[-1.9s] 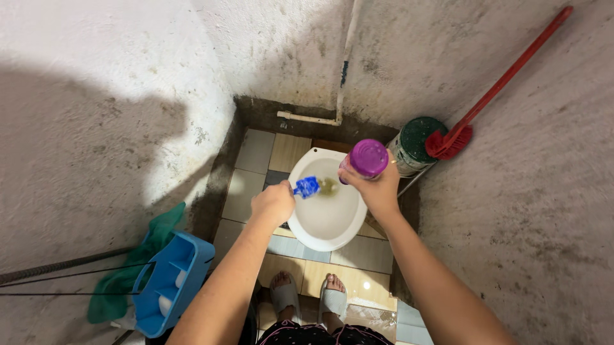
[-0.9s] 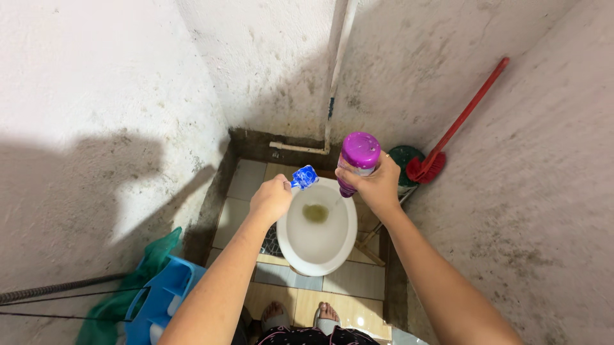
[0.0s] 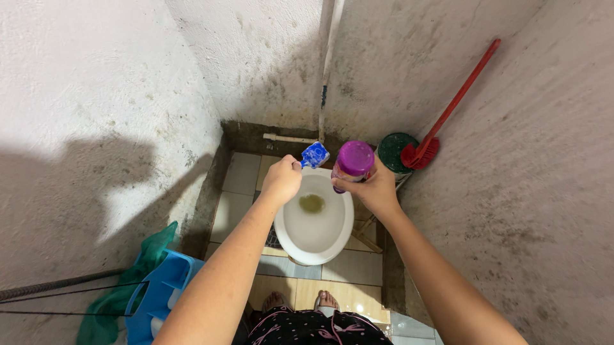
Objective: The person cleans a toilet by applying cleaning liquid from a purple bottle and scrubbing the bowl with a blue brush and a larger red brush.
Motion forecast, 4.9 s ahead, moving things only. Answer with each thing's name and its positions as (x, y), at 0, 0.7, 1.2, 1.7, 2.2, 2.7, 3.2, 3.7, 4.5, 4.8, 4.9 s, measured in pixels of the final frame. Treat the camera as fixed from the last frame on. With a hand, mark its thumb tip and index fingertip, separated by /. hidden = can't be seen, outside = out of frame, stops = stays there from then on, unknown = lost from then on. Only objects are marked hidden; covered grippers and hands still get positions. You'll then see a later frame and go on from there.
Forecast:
purple cleaner bottle: (352, 164) (358, 160) (357, 166) (339, 163) (321, 160) (325, 172) (327, 163) (344, 158) (354, 155) (358, 151) (354, 157)
small blue plastic scoop: (313, 156) (307, 154) (304, 158) (288, 164) (269, 171) (279, 173) (278, 170) (289, 158) (299, 155) stops
orange bottle cap: hidden (375, 172) (374, 176) (358, 172) (338, 170) (339, 185) (344, 178) (362, 173) (371, 171) (376, 165) (375, 166)
left hand: (297, 162)/(297, 167) (291, 161)/(290, 166) (288, 165)/(288, 169) (272, 171)/(272, 175) (253, 180)/(254, 186) (263, 183)/(264, 187) (261, 179)/(263, 183) (273, 167)/(275, 173) (281, 161)/(284, 167) stops
right hand: (335, 181)/(350, 156) (341, 179)/(353, 155) (342, 180)/(352, 163) (323, 174)/(334, 158) (306, 173)/(320, 151) (309, 184)/(325, 163) (311, 177)/(326, 157) (328, 171)/(343, 152) (339, 165)/(355, 145) (343, 161)/(358, 140) (341, 165)/(354, 143)

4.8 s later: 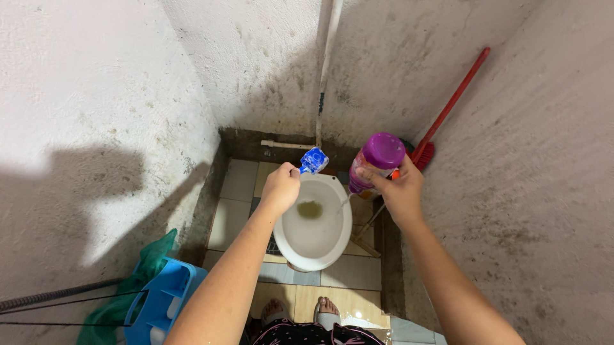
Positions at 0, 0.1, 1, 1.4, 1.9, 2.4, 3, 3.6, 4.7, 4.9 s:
purple cleaner bottle: (376, 161) (372, 166) (366, 168) (364, 170) (357, 160) (359, 172) (359, 176) (353, 156) (355, 165) (351, 168)
small blue plastic scoop: (312, 162) (312, 163) (311, 167) (309, 170) (300, 176) (321, 204) (309, 191) (288, 182) (283, 181) (283, 178)
orange bottle cap: (394, 174) (393, 175) (384, 179) (382, 182) (377, 173) (372, 188) (376, 191) (368, 173) (371, 179) (368, 180)
left hand: (296, 170)/(296, 176) (296, 170)/(296, 176) (296, 174)/(296, 181) (293, 178)/(293, 184) (285, 184)/(285, 189) (298, 216)/(304, 211) (293, 200)/(293, 197) (275, 193)/(272, 194) (270, 193)/(267, 194) (269, 191)/(267, 193)
right hand: (361, 171)/(376, 150) (359, 174)/(371, 153) (354, 178)/(371, 155) (352, 183)/(364, 161) (342, 174)/(354, 148) (342, 187)/(364, 158) (346, 189)/(358, 166) (336, 172)/(353, 145) (341, 180)/(354, 157) (340, 180)/(352, 160)

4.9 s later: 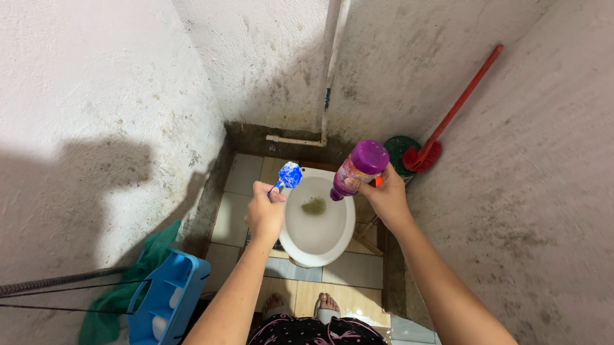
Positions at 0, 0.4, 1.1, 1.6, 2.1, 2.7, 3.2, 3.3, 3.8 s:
purple cleaner bottle: (360, 168) (346, 176) (371, 177) (385, 195) (435, 279) outside outside outside outside
small blue plastic scoop: (289, 176) (291, 174) (302, 171) (323, 172) (413, 237) outside outside outside outside
orange bottle cap: (378, 181) (366, 189) (383, 194) (398, 214) (454, 299) outside outside outside outside
left hand: (275, 189)/(272, 191) (278, 187)/(275, 190) (290, 186)/(290, 183) (324, 199)/(333, 193) (427, 304)/(414, 264) outside outside outside outside
right hand: (348, 181)/(361, 159) (340, 189)/(356, 162) (357, 188)/(375, 167) (374, 203)/(392, 183) (433, 279)/(431, 262) outside outside outside outside

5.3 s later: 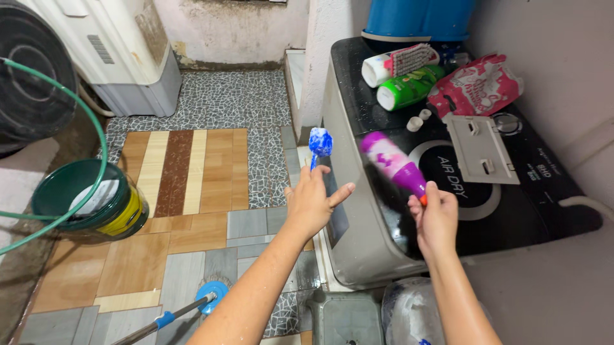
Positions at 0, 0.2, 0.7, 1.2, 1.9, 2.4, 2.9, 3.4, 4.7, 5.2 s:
purple cleaner bottle: (392, 163) (456, 163) (446, 189) (446, 189) hidden hidden hidden hidden hidden hidden
small blue plastic scoop: (319, 145) (325, 152) (314, 181) (227, 283) outside outside outside outside outside outside
orange bottle cap: (423, 200) (452, 202) (442, 219) stops
left hand: (354, 188)/(326, 172) (348, 195)/(324, 181) (287, 211)/(280, 192) outside/(176, 324) outside unknown
right hand: (433, 185)/(430, 192) (446, 189)/(458, 195) (382, 201)/(397, 191) (185, 340)/(175, 322) outside outside outside outside outside outside

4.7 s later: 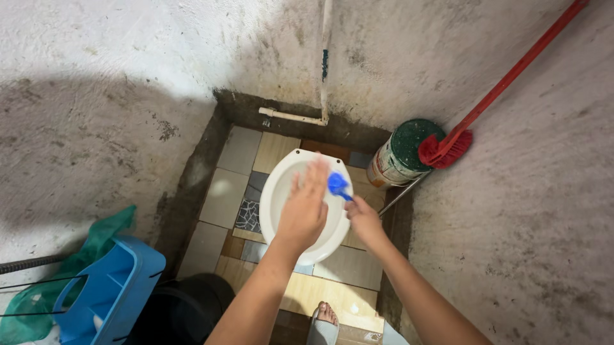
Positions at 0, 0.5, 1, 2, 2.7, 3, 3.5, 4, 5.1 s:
small blue plastic scoop: (339, 186) (331, 191) (322, 192) outside outside outside outside outside hidden
left hand: (320, 208)/(331, 171) (304, 210)/(312, 175) (296, 215)/(305, 177) (400, 317)/(416, 304) outside outside outside outside outside
right hand: (349, 205)/(344, 210) (339, 206)/(335, 211) (333, 213)/(329, 219) outside outside outside outside outside outside

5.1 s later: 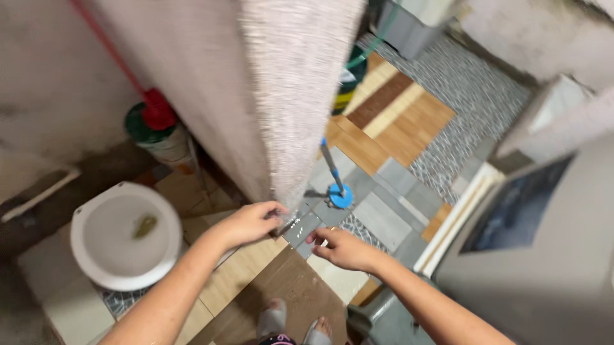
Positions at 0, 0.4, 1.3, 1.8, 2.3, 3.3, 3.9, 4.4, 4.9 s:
long red toilet brush: (123, 65) (123, 65) (153, 80) (143, 143) (214, 222) (208, 232) (199, 199) (203, 225) (174, 253)
left hand: (279, 223)/(284, 215) (136, 211)/(131, 195) (57, 139)/(48, 128) (83, 200)/(73, 189) (130, 253)/(121, 244) (165, 256)/(157, 247) (174, 257)/(165, 249) (171, 268)/(162, 258) (166, 282)/(152, 271)
right hand: (314, 251)/(310, 243) (191, 218)/(188, 210) (162, 79)/(159, 73) (167, 137)/(172, 135) (253, 221)/(242, 222) (230, 233)/(223, 227) (238, 224)/(234, 216) (224, 241)/(223, 234) (205, 268)/(210, 265)

